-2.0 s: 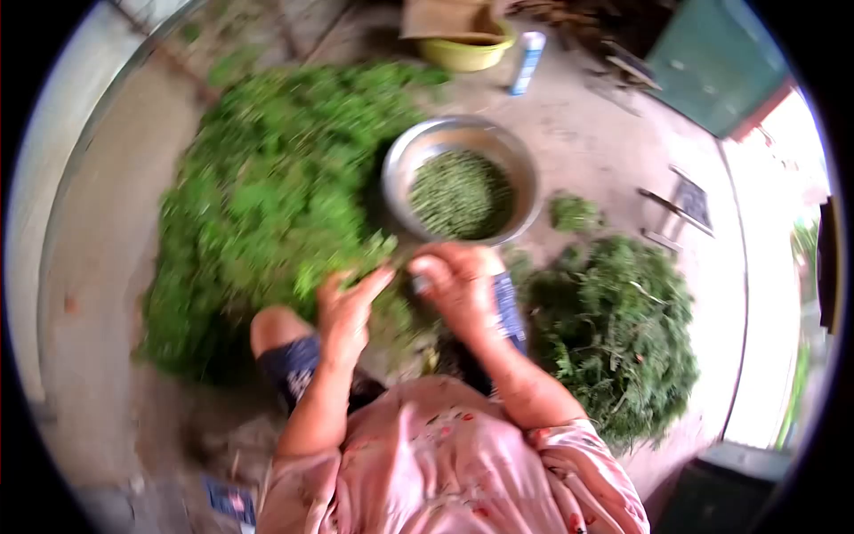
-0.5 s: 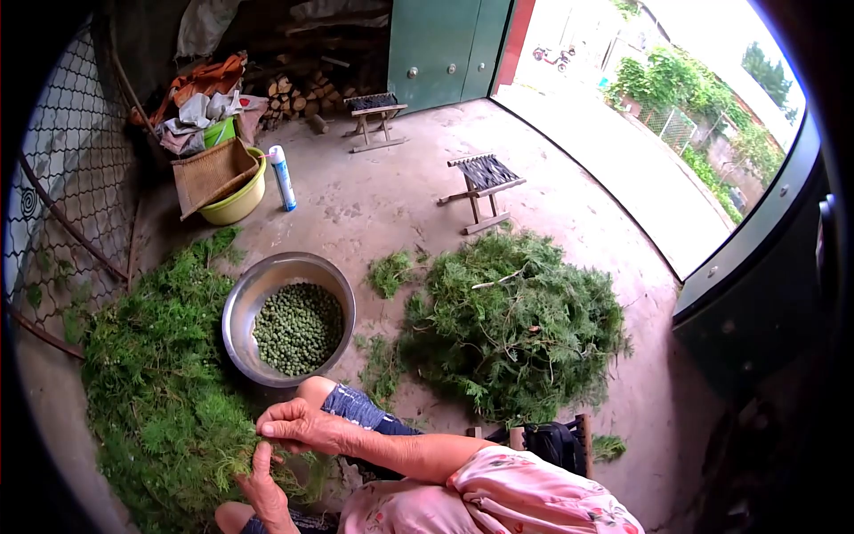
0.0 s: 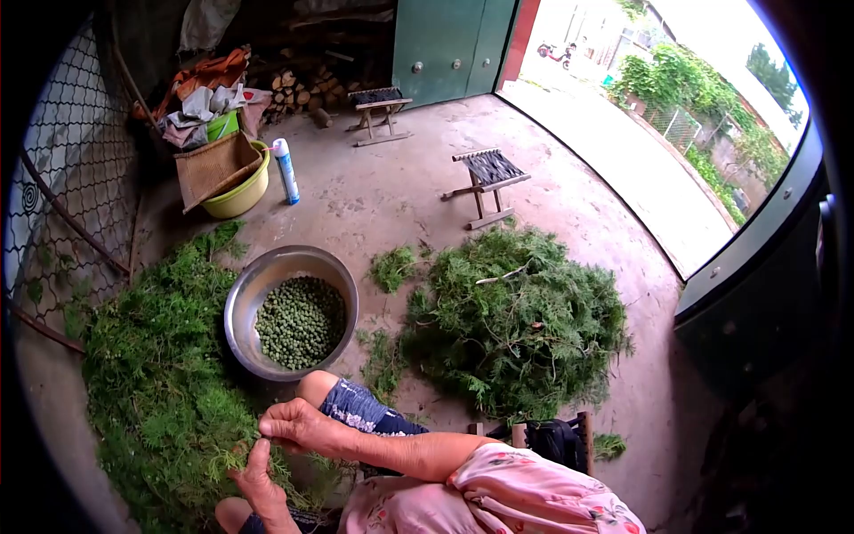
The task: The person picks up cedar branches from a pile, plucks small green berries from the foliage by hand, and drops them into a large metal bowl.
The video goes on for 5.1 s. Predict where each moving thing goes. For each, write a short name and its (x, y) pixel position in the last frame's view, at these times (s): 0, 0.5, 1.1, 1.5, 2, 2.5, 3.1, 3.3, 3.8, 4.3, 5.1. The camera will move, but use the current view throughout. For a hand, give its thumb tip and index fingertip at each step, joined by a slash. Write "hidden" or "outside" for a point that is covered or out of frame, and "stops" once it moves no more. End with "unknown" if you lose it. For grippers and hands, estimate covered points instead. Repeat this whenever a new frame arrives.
small cedar branch: (256, 465) (265, 468) (269, 479) (248, 491) (231, 496) (227, 492) (300, 329) (437, 259) hidden hidden hidden
left hand: (261, 443)/(244, 432) (268, 441)/(262, 440) (270, 452)/(273, 461) (203, 462)/(203, 458) (183, 477)/(190, 474) (173, 489)/(179, 483) (182, 478)/(185, 466) (190, 476)/(191, 467) (174, 506)/(174, 501) (152, 521)/(154, 518) (151, 509)/(149, 504)
right hand: (263, 426)/(268, 436) (266, 427)/(255, 430) (267, 435)/(274, 440) (316, 320)/(311, 333) (314, 269)/(306, 278) (290, 488)/(287, 476) (340, 368)/(340, 374) (446, 299)/(442, 302) (356, 337)/(351, 335) (201, 409)/(200, 409) (209, 455)/(202, 443)

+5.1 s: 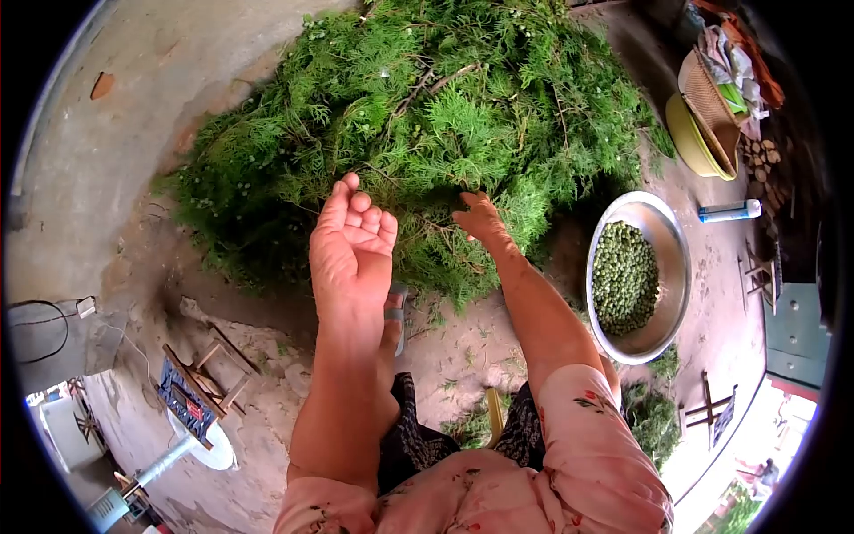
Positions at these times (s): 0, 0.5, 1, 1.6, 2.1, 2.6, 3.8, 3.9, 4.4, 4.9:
leafy cedar branch: (464, 171) (495, 149) (473, 187) (460, 194) (487, 204) (491, 205) (519, 217) (522, 218) (516, 214) (497, 206)
handful of green berries: hidden hidden hidden hidden (533, 203) (567, 227) (567, 236) (579, 234) (602, 243) (627, 253)
left hand: (337, 186)/(350, 181) (357, 185)/(368, 185) (456, 193)/(460, 192) (476, 209)/(475, 207) (508, 231)/(507, 230) (507, 227)/(502, 220) (536, 252)/(529, 241) (541, 250)/(534, 236) (535, 249)/(539, 232) (535, 227)/(526, 210)
right hand: (454, 215)/(462, 193) (510, 189)/(507, 173) (488, 281)/(470, 257) (543, 242)/(547, 221) (527, 231)/(533, 221) (585, 225)/(570, 218) (584, 220)/(559, 225) (603, 215)/(574, 222) (538, 244)/(551, 233) (646, 224)/(626, 207)

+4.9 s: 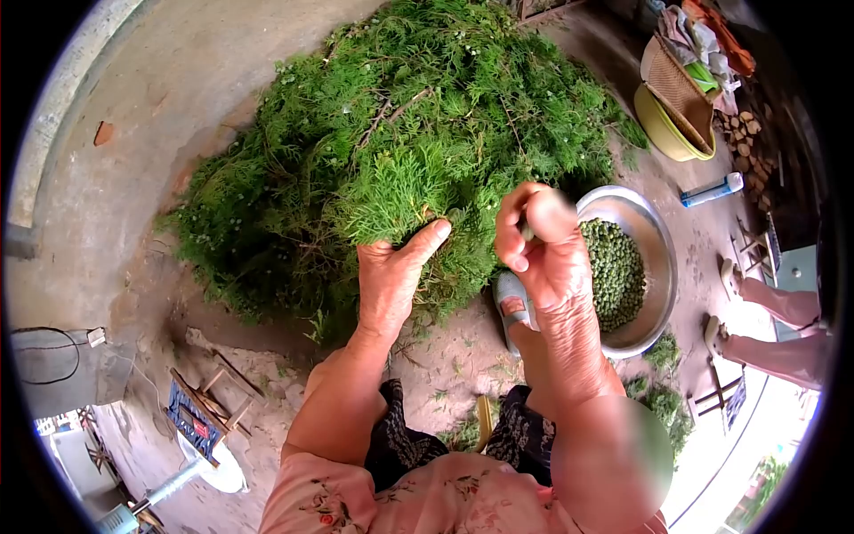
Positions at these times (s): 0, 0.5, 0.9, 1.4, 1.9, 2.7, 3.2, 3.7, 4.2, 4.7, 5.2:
leafy cedar branch: (407, 211) (418, 213) (435, 209) (439, 234) (440, 238) (555, 174) (547, 171) (436, 194) (420, 199) (455, 242) (689, 374)
handful of green berries: (527, 232) (515, 242) (507, 248) hidden hidden hidden hidden hidden hidden hidden hidden
left hand: (443, 224)/(434, 211) (454, 235)/(445, 219) (461, 231)/(452, 216) (400, 194)/(411, 188) (386, 194)/(396, 187) (422, 225)/(419, 220) (461, 239)/(452, 226) (462, 219)/(428, 195) (432, 233)/(442, 200) (402, 200)/(413, 198) (396, 200)/(409, 194)
right hand: (538, 201)/(522, 191) (467, 228)/(464, 224) (519, 208)/(506, 218) (669, 257)/(658, 249) (647, 233)/(638, 233) (559, 205)/(552, 206) (557, 204)/(549, 201) (476, 265)/(474, 243) (478, 272)/(469, 255) (517, 268)/(513, 247) (666, 400)/(664, 406)

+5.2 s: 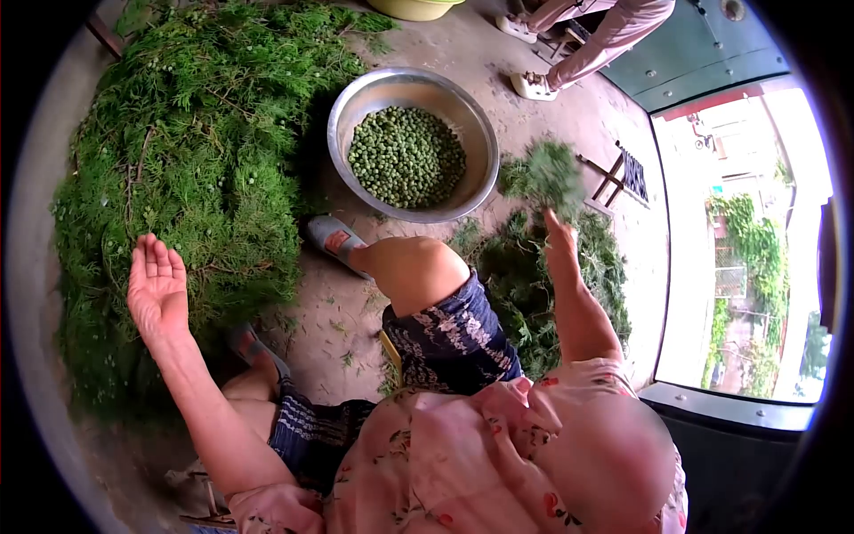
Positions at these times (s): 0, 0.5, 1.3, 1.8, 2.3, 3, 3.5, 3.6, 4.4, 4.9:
long-stemmed cedar branch: hidden hidden hidden hidden hidden (243, 263) (191, 251) (176, 239) (125, 270) (139, 285)
left hand: (136, 252)/(143, 239) (126, 262)/(131, 250) (89, 321)/(90, 314) (91, 313)/(93, 303) (93, 314)/(94, 305) (94, 313)/(95, 302) (96, 309)/(96, 300) (97, 306)/(97, 296) (114, 276)/(109, 269) (132, 259)/(136, 266)
right hand: (540, 217)/(545, 224) (391, 139)/(387, 143) (240, 240)/(236, 225) (232, 235)/(233, 231) (241, 284)/(234, 269) (249, 244)/(253, 244) (207, 229)/(215, 206) (196, 228)/(203, 204) (187, 310)/(170, 297) (128, 227)/(119, 214)

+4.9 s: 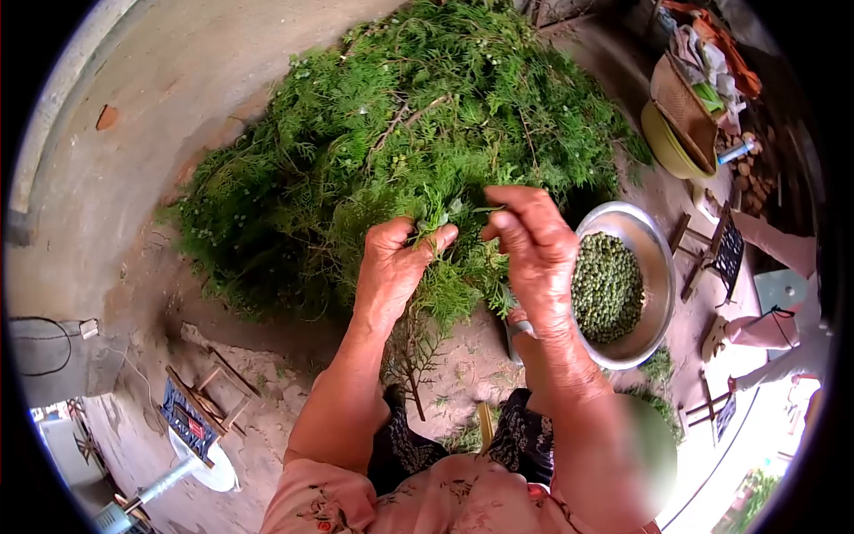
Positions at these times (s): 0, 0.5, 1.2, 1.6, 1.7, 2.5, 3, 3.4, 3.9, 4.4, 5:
long-stemmed cedar branch: (434, 254) (455, 259) (450, 262) (447, 261) (446, 263) (440, 264) (442, 263) (441, 265) (447, 261) (441, 262) (461, 248)
handful of green berries: hidden hidden hidden hidden hidden hidden hidden hidden (528, 262) (543, 249) (559, 233)
left hand: (449, 230)/(443, 237) (477, 246)/(473, 246) (477, 243)/(476, 238) (479, 252)/(478, 242) (483, 257)/(480, 247) (466, 257)/(469, 260) (454, 265)/(453, 269) (465, 265)/(475, 264) (475, 254)/(469, 240) (460, 255)/(468, 240) (473, 231)/(468, 213)
right hand: (494, 217)/(492, 195) (489, 230)/(490, 224) (514, 214)/(509, 220) (476, 250)/(481, 228) (478, 249)/(481, 235) (487, 259)/(481, 228) (486, 247)/(480, 237) (489, 233)/(489, 234) (522, 219)/(516, 222) (470, 262)/(477, 242) (573, 214)/(567, 206)

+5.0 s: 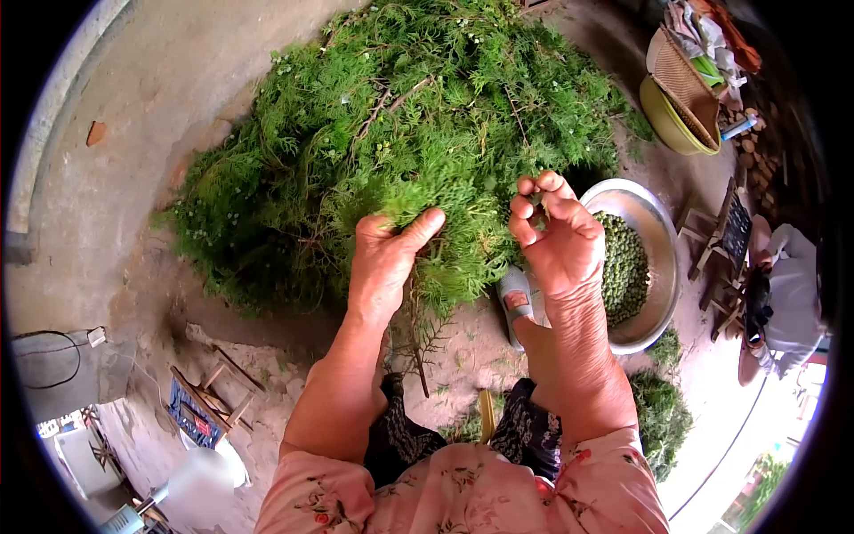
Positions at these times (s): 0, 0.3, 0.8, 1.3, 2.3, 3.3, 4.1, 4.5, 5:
long-stemmed cedar branch: (430, 234) (442, 224) (441, 227) (434, 235) (434, 233) (410, 238) (397, 246) (405, 245) (410, 250)
handful of green berries: (536, 212) hidden hidden hidden hidden hidden (481, 271) hidden hidden
left hand: (440, 215)/(436, 196) (434, 206)/(427, 190) (450, 221)/(443, 205) (442, 222)/(439, 214) (457, 237)/(453, 223) (414, 205)/(412, 203) (370, 192)/(378, 202) (374, 195)/(380, 203) (388, 199)/(390, 201)
right hand: (551, 191)/(544, 182) (492, 214)/(485, 219) (473, 225)/(468, 217) (463, 227)/(460, 227) (465, 228)/(469, 207) (409, 286)/(410, 254) (485, 270)/(466, 257) (426, 274)/(414, 269) (413, 281)/(409, 268)

